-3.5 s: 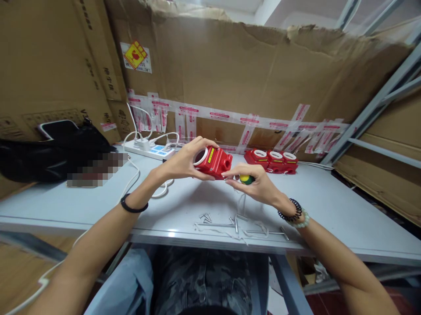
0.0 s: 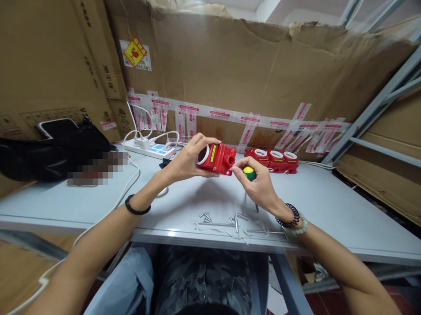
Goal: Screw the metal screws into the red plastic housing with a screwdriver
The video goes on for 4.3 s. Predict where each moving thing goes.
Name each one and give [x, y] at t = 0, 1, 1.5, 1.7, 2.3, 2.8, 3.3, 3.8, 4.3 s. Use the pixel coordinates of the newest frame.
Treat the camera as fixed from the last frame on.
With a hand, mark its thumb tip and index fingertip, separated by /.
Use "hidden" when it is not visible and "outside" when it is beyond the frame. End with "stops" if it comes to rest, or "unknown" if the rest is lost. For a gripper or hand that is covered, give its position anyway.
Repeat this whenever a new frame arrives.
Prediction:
red plastic housing with white ring: [214, 158] [213, 175] [213, 175] [214, 175] [209, 171] [207, 171] [206, 169] [202, 169] [201, 168]
green and yellow screwdriver: [251, 178] [270, 156] [269, 157] [268, 158] [258, 160] [255, 161] [256, 162] [252, 166] [251, 166]
small metal screw: [233, 168] [233, 176] [235, 174] [235, 175] [227, 177] [224, 176] [224, 173] [220, 175] [220, 174]
left hand: [219, 176]/[220, 144] [222, 181]/[220, 159] [223, 182]/[220, 161] [223, 183]/[220, 161] [219, 183]/[219, 159] [217, 181]/[217, 157] [217, 179]/[216, 155] [212, 180]/[212, 157] [211, 179]/[210, 156]
right hand: [233, 169]/[234, 170] [298, 136]/[307, 130] [294, 137]/[300, 137] [294, 137]/[300, 138] [273, 151]/[268, 140] [266, 151]/[265, 148] [267, 158]/[269, 150] [263, 163]/[265, 159] [261, 156]/[265, 160]

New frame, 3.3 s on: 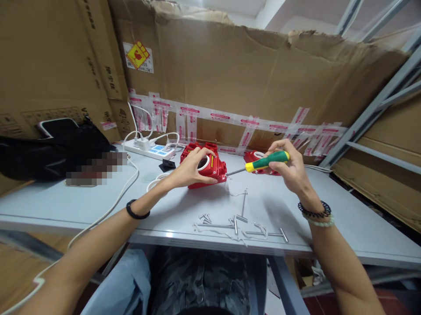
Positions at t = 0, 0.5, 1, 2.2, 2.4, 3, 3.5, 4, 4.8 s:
green and yellow screwdriver: [257, 164] [252, 168] [251, 168] [250, 171] [250, 168] [252, 167] [254, 165] [256, 162] [257, 162]
small metal screw: [225, 175] [221, 176] [221, 176] [219, 177] [219, 175] [222, 175] [224, 173] [226, 167] [225, 164]
thin white string: [229, 192] [226, 194] [227, 192] [226, 192] [226, 191] [227, 193] [227, 194] [229, 188] [233, 183]
left hand: [218, 180]/[216, 157] [213, 181]/[212, 159] [212, 181]/[211, 158] [211, 180]/[210, 158] [211, 180]/[210, 158] [212, 180]/[211, 158] [212, 180]/[211, 157] [213, 176]/[207, 157] [213, 173]/[207, 161]
right hand: [267, 161]/[269, 153] [263, 166]/[265, 161] [261, 159]/[265, 163] [261, 156]/[264, 169] [258, 160]/[261, 164] [264, 151]/[263, 163] [271, 149]/[267, 158] [274, 147]/[270, 157] [280, 147]/[272, 157]

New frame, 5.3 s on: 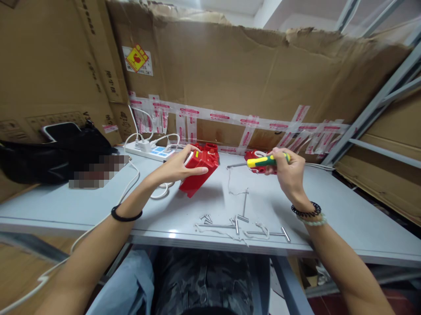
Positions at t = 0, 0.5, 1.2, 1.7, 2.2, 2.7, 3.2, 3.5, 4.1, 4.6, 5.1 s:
red plastic housing with white ring: [198, 172] [199, 173] [200, 186] [200, 186] [200, 186] [200, 186] [200, 186] [204, 186] [212, 178] stops
green and yellow screwdriver: [257, 162] [255, 172] [261, 167] [273, 166] [254, 181] [249, 183] [248, 183] [250, 183] [250, 184] [249, 186] [253, 183]
small metal screw: [228, 167] [233, 185] [233, 179] [230, 177] [232, 180] [233, 184] [231, 185] [234, 182] stops
thin white string: [230, 188] [235, 194] [234, 195] [233, 194] [234, 193] [232, 196] [232, 198] [233, 197] [236, 198] stops
left hand: [208, 169]/[201, 156] [208, 175]/[204, 158] [235, 188]/[228, 177] [232, 179]/[231, 178] [234, 180]/[234, 180] [232, 183]/[236, 177] [231, 184]/[234, 175] [221, 197]/[224, 169] [221, 188]/[223, 164] stops
right hand: [272, 150]/[268, 159] [261, 156]/[263, 167] [275, 150]/[274, 159] [284, 148]/[281, 156] [236, 181]/[234, 182] [236, 185]/[232, 186] [235, 187]/[233, 187] [237, 184]/[237, 185] [238, 184]/[237, 185] [235, 183]/[233, 185] [238, 182]/[235, 182]

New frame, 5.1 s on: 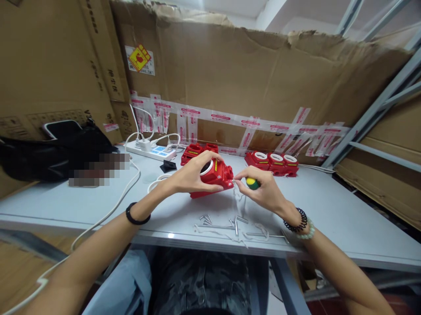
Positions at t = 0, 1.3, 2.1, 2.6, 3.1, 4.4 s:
green and yellow screwdriver: [253, 184] [273, 170] [263, 167] [261, 168] [263, 170] [265, 169]
left hand: [222, 188]/[224, 163] [223, 195]/[228, 169] [219, 191]/[223, 167] [219, 188]/[221, 167] [219, 187]/[221, 166] [221, 186]/[229, 181]
right hand: [237, 182]/[234, 183] [291, 152]/[303, 152] [270, 157]/[275, 155] [271, 158]/[271, 159] [270, 155]/[268, 164] [273, 151]/[274, 164]

